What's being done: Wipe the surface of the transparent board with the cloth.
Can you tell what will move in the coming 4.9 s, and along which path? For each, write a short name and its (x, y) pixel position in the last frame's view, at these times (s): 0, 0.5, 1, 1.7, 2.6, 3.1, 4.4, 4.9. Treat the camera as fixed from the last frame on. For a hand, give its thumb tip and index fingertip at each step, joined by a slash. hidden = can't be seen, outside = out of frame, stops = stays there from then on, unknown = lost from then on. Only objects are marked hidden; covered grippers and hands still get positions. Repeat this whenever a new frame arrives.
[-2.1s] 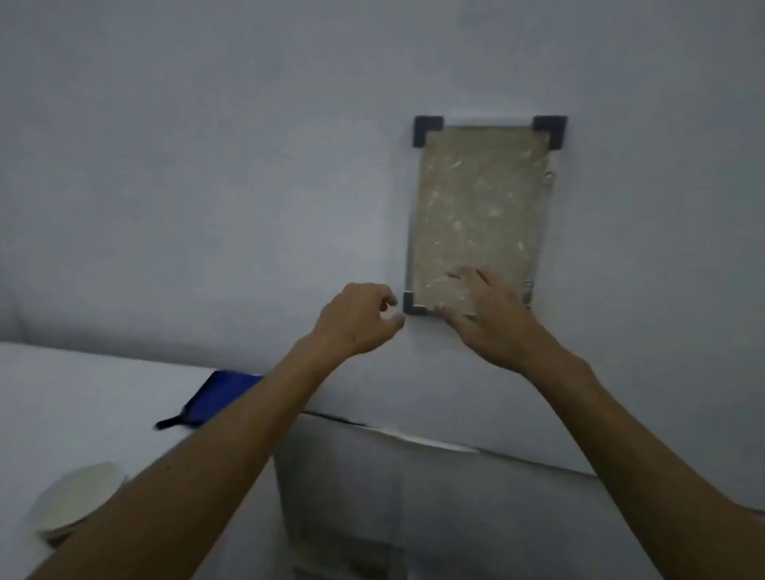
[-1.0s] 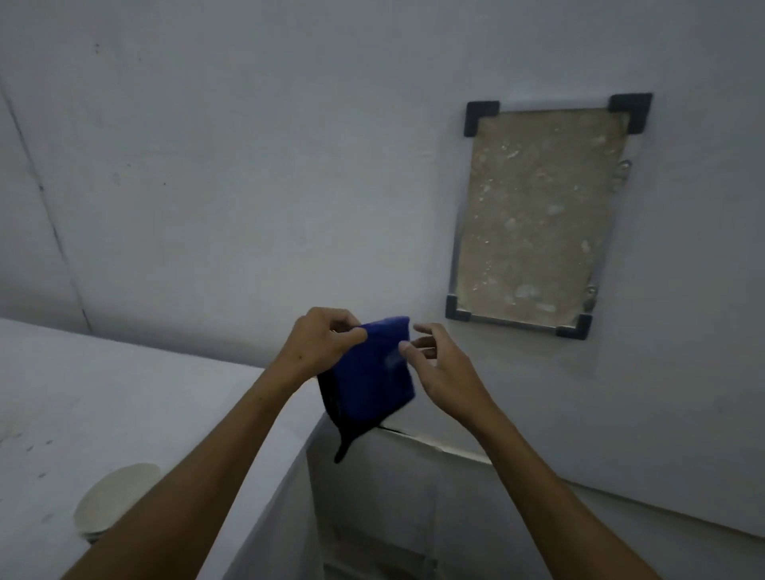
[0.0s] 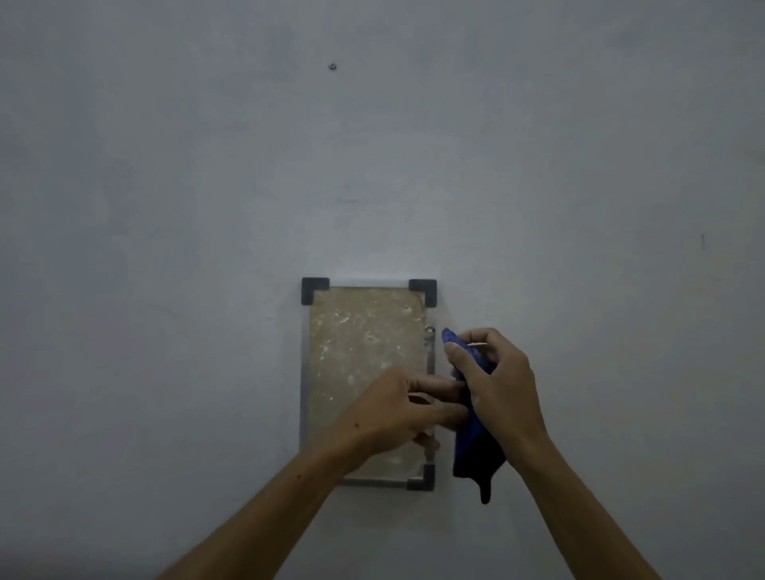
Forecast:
blue cloth with black trim: (476, 425) (467, 352) (450, 349) (439, 364) (442, 363) (448, 366) (427, 369) (413, 373)
left hand: (463, 407)/(478, 394) (374, 274)/(375, 266) (370, 280)/(372, 274) (371, 278)/(372, 273) (367, 275)/(373, 270) stops
right hand: (451, 346)/(458, 344) (421, 300)/(423, 292) (423, 289)/(429, 289) (411, 309)/(420, 309) (409, 318)/(413, 313) (414, 322)/(425, 319) (398, 312)/(408, 313) (397, 312)/(407, 315)

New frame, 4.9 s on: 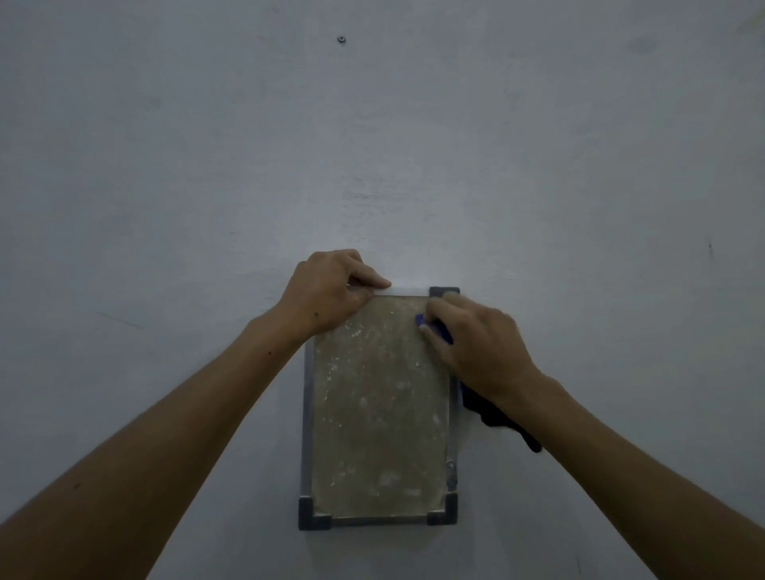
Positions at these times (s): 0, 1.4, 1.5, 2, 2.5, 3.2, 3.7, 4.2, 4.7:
blue cloth with black trim: (479, 403) (454, 390) (455, 394) (455, 388) (408, 402) (374, 401) (329, 402) (335, 405) (368, 402)
left hand: (378, 283)/(387, 276) (367, 284)/(384, 278) (364, 284)/(383, 278) (354, 286)/(360, 275) (338, 288)/(346, 276) (314, 290)/(332, 278) (311, 291)/(317, 278) stops
right hand: (422, 324)/(433, 326) (399, 301)/(412, 304) (394, 313)/(406, 317) (385, 314)/(399, 318) (382, 305)/(393, 311) (390, 299)/(395, 312) (332, 302)/(339, 314) (318, 305)/(329, 311) (362, 305)/(369, 317)

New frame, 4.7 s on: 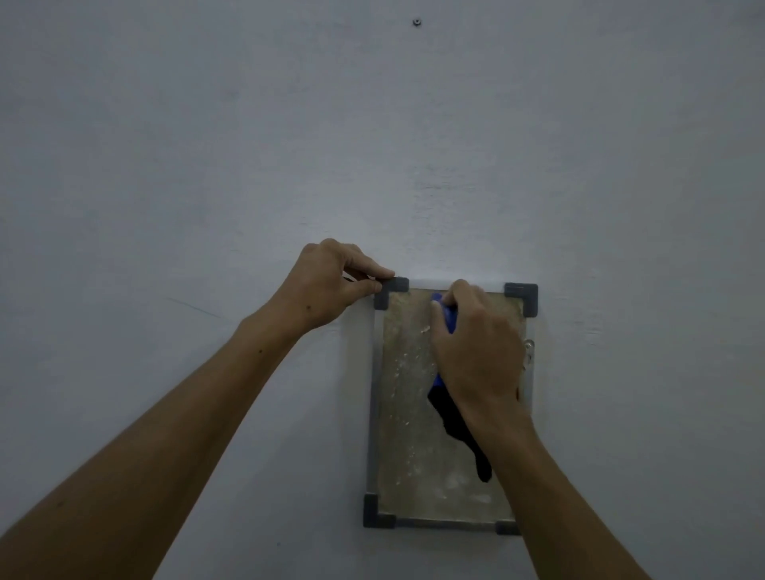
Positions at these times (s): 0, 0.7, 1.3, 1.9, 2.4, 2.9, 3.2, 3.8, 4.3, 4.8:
blue cloth with black trim: (443, 402) (415, 401) (442, 414) (464, 422) (456, 422) (461, 434) (405, 428) (410, 408) (404, 414) (454, 422)
left hand: (377, 282)/(388, 269) (379, 284)/(391, 271) (377, 284)/(388, 269) (383, 289)/(390, 269) (384, 289)/(391, 271) (385, 290)/(391, 272) (384, 289)/(391, 271) (383, 288)/(391, 272) (397, 291)/(397, 270) (399, 293)/(398, 269)
right hand: (436, 300)/(444, 313) (406, 295)/(415, 301) (414, 315)/(422, 322) (438, 318)/(448, 328) (480, 322)/(484, 335) (473, 324)/(477, 341) (406, 317)/(409, 330) (402, 293)/(412, 302) (397, 300)/(406, 306) (476, 315)/(477, 330)

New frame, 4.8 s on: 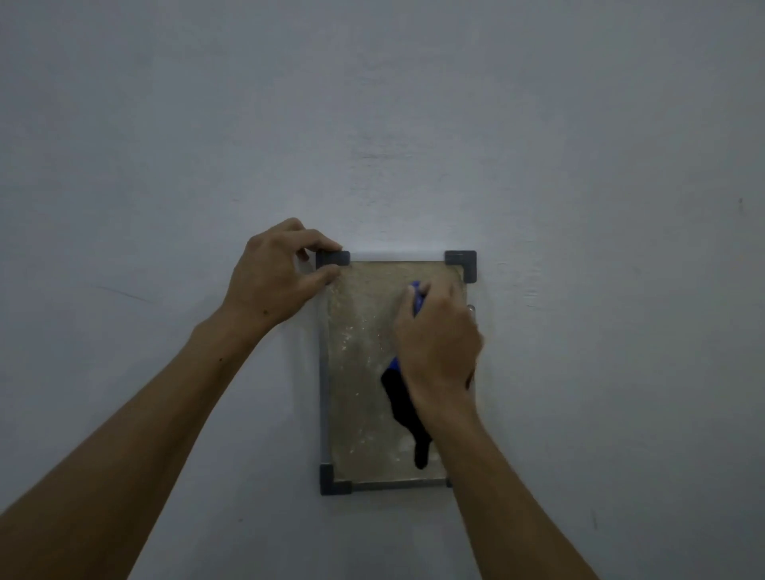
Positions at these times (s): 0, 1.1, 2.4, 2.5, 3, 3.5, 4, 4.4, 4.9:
blue cloth with black trim: (398, 389) (433, 402) (512, 414) (518, 413) (515, 393) (497, 378) (490, 390) (485, 391) (484, 424)
left hand: (339, 267)/(338, 243) (338, 268)/(335, 246) (342, 267)/(348, 242) stops
right hand: (416, 285)/(418, 299) (452, 298)/(457, 313) (454, 333)/(466, 331) (453, 333)/(465, 330) (451, 308)/(467, 307) (450, 290)/(464, 291) (439, 304)/(452, 304) (435, 298)/(448, 300) (419, 338)/(432, 342)

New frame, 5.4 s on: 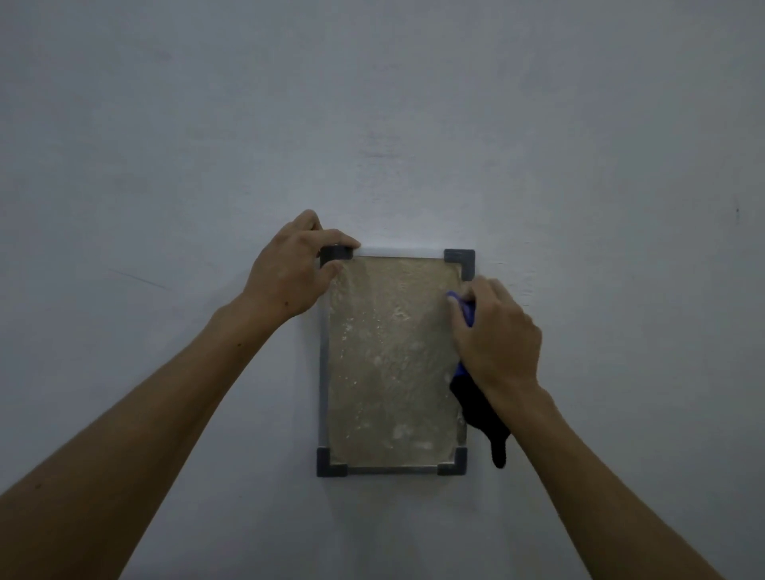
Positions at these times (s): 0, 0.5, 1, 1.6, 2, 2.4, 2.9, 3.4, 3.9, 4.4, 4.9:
blue cloth with black trim: (470, 397) (418, 399) (410, 400) (383, 412) (393, 415) (385, 417) (377, 403) (354, 407) (337, 397) (365, 390) (394, 459)
left hand: (346, 256)/(356, 235) (347, 256)/(355, 236) (347, 256)/(356, 234) (345, 257)/(354, 235) (345, 257)/(354, 235) (346, 257)/(354, 235) (344, 260)/(354, 235) (334, 264)/(341, 232) (332, 267)/(337, 236) (331, 268)/(337, 236) (331, 286)/(337, 257)
right hand: (452, 295)/(463, 306) (438, 299)/(441, 315) (429, 299)/(432, 316) (381, 306)/(387, 320) (390, 311)/(396, 325) (381, 313)/(386, 327) (365, 304)/(372, 318) (351, 310)/(357, 324) (337, 294)/(342, 306) (346, 293)/(354, 304) (373, 345)/(387, 359)

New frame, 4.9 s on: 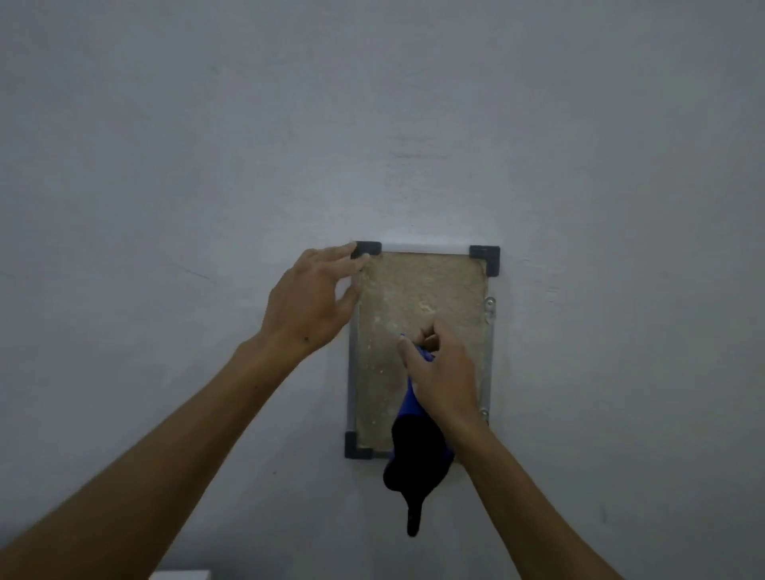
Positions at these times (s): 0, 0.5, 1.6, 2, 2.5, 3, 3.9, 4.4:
blue cloth with black trim: (417, 442) (389, 400) (329, 404) (330, 387) (339, 382) (362, 344) (382, 341) (405, 354)
left hand: (361, 280)/(367, 253) (397, 325)/(396, 334) (382, 348)/(375, 343) (385, 329)/(379, 324) (395, 325)/(392, 319) (396, 287)/(394, 275) (411, 282)/(408, 271) (424, 294)/(421, 279)
right hand: (399, 337)/(412, 349) (426, 310)/(386, 327) (485, 304)/(493, 284) (483, 302)/(493, 234) (483, 305)/(487, 239) (485, 309)/(488, 241) stops

